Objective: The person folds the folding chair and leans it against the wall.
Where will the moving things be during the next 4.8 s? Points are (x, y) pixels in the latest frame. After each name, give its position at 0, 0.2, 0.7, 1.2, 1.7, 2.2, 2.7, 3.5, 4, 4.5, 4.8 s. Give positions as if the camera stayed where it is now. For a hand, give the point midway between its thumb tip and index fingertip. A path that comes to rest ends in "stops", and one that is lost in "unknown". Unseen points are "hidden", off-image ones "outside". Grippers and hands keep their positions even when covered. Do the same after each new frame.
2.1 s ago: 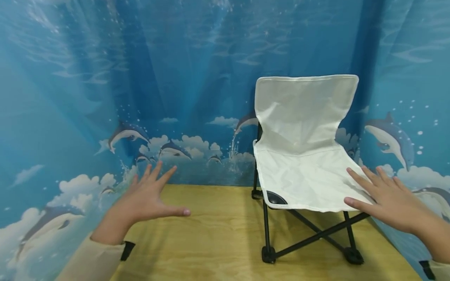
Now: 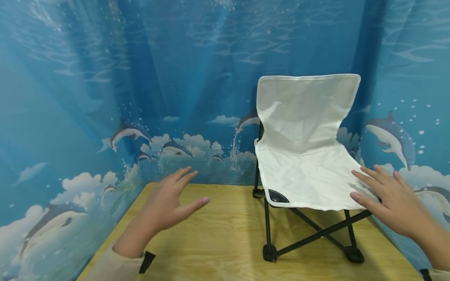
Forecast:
left hand: (203, 185) (205, 186) (212, 189) (224, 196) (230, 197) (238, 197) (246, 198) (264, 196) (276, 196) (284, 198) (288, 198)
right hand: (351, 182) (352, 184) (353, 186) (355, 189) (358, 191) (356, 195) stops

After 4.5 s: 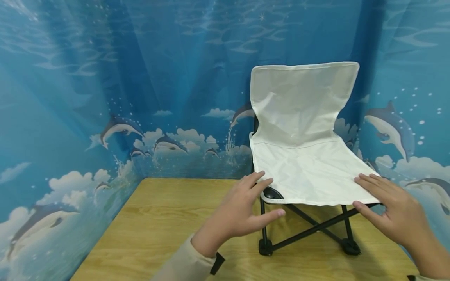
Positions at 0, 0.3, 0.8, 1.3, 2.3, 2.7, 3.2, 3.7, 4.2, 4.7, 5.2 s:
left hand: (278, 195) (282, 195) (288, 196) (292, 191) (294, 193) (294, 193) (294, 193) (294, 193) (294, 193) (294, 193) (287, 196)

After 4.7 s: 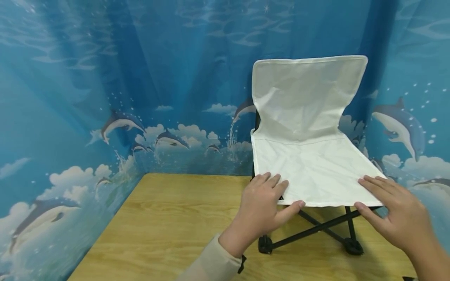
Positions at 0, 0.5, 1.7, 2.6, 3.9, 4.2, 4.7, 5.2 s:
white fabric folding chair with black frame: (304, 151) (299, 153) (292, 154) (286, 156) (276, 157) (275, 156) (271, 157) (268, 157)
left hand: (295, 193) (288, 195) (279, 196) (271, 197) (258, 198) (256, 197) (251, 197) (247, 198)
right hand: (355, 191) (349, 194) (340, 197) (332, 199) (319, 201) (318, 202) (313, 202) (309, 203)

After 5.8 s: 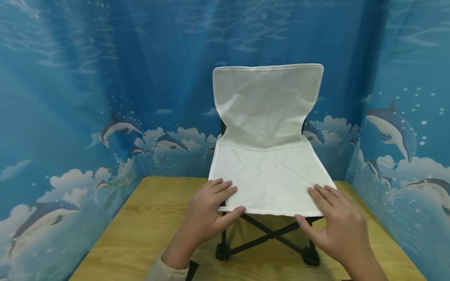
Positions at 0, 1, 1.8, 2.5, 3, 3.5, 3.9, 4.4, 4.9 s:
white fabric folding chair with black frame: (263, 158) (258, 159) (254, 159) (249, 159) (247, 159) stops
left hand: (241, 199) (233, 198) (227, 199) (222, 198) (218, 198) (214, 198) unknown
right hand: (301, 203) (294, 204) (289, 203) (283, 204) (280, 204) (275, 204) stops

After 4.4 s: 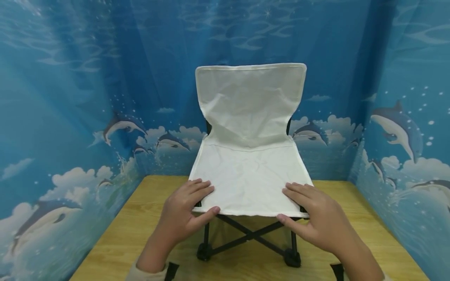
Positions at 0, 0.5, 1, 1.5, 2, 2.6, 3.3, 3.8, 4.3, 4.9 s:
right hand: (280, 204) (279, 204) (279, 204) (279, 203) (279, 203) (278, 202) (276, 201) (275, 199) (275, 198) (274, 195)

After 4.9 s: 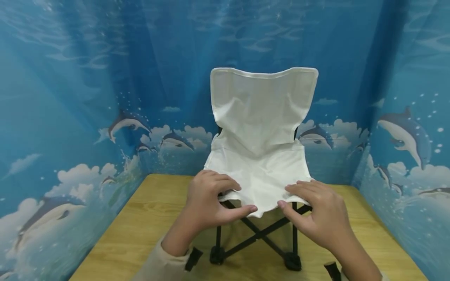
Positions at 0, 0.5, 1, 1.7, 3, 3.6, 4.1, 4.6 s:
left hand: (248, 200) (256, 195) (258, 193) (265, 193) (245, 187) (243, 189) (245, 189) (249, 185)
right hand: (281, 198) (280, 191) (277, 189) (271, 186) (291, 186) (292, 189) (289, 186) (282, 183)

